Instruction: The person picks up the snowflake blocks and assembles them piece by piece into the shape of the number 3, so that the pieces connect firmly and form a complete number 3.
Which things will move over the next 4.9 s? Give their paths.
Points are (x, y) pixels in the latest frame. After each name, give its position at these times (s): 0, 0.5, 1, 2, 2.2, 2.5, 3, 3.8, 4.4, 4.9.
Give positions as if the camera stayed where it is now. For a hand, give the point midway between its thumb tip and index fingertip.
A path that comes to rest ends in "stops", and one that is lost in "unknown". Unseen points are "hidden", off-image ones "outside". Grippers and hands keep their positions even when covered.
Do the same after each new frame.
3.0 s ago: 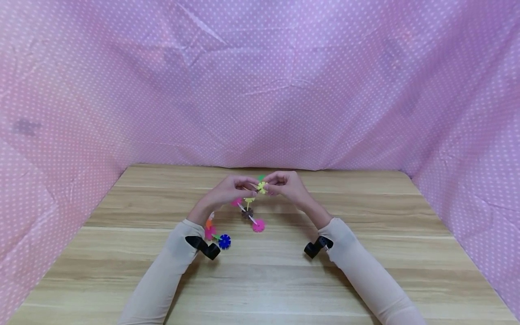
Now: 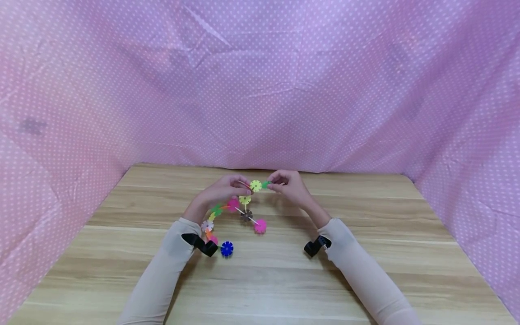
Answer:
multicolored snowflake block assembly: (246, 216) (248, 215) (246, 219) (244, 218) (243, 218) (242, 218) (240, 216) (233, 212) stops
yellow snowflake block: (256, 186) (257, 186) (256, 188) (255, 186) (255, 187) (255, 187) (252, 185) (239, 179) stops
green snowflake block: (266, 184) (265, 185) (262, 188) (261, 187) (261, 187) (260, 188) (258, 188) (245, 180) stops
left hand: (249, 190) (251, 189) (252, 188) (253, 186) (252, 187) (253, 187) (249, 185) (237, 180) stops
right hand: (266, 185) (265, 185) (263, 187) (263, 187) (262, 187) (260, 188) (258, 187) (251, 189) (246, 193) (248, 194)

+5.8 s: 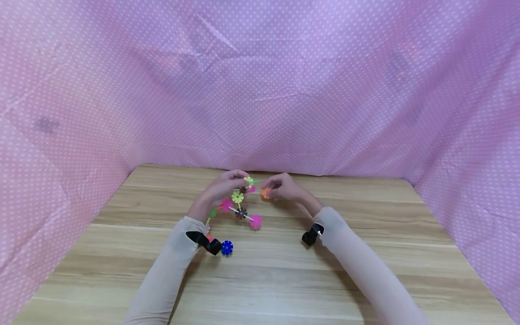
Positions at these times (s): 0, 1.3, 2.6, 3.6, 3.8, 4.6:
left hand: (246, 183) (252, 185) (251, 184) (258, 184) stops
right hand: (264, 193) (268, 183) stops

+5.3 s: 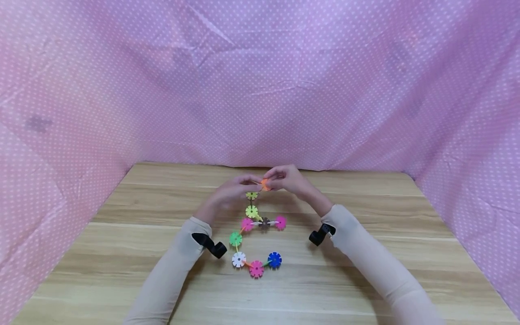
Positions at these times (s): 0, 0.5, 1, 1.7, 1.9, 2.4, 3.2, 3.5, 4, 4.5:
multicolored snowflake block assembly: (264, 223) (254, 222) (255, 222) (257, 224) (257, 224) (259, 225) (260, 227) (258, 226) (257, 227) (254, 228)
brown snowflake block: (252, 203) (239, 204) (238, 205) (242, 205) (242, 205) (245, 205) (246, 206) (245, 205) stops
yellow snowflake block: (252, 194) (237, 195) (236, 196) (240, 196) stops
orange snowflake block: (265, 184) (250, 183) (248, 183) (249, 183) (251, 183) stops
pink snowflake block: hidden hidden hidden (262, 192) (263, 185) (265, 181) (265, 184) stops
left hand: (260, 186) (244, 187) (242, 188) (244, 185) (246, 184) (250, 185) stops
right hand: (263, 183) (256, 179) (247, 187) (259, 192) (261, 184) (263, 182) (262, 185) stops

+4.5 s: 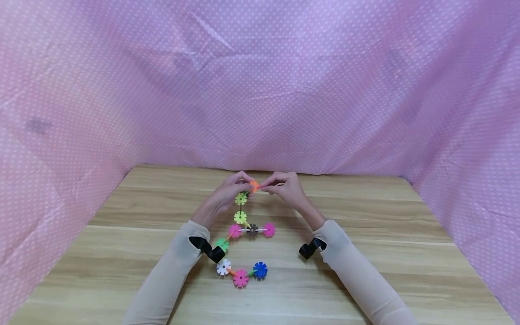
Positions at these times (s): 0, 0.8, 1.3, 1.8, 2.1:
yellow snowflake block: (241, 199) (238, 197) (229, 196) stops
orange snowflake block: (253, 186) (249, 183) (240, 181) stops
pink snowflake block: (261, 188) (252, 185) (250, 185) (247, 185) (245, 185)
brown snowflake block: hidden hidden (239, 193) (242, 194) (253, 198)
left hand: (251, 186) (247, 183) (237, 182) stops
right hand: (259, 187) (259, 183) (248, 193) (241, 197) (250, 200)

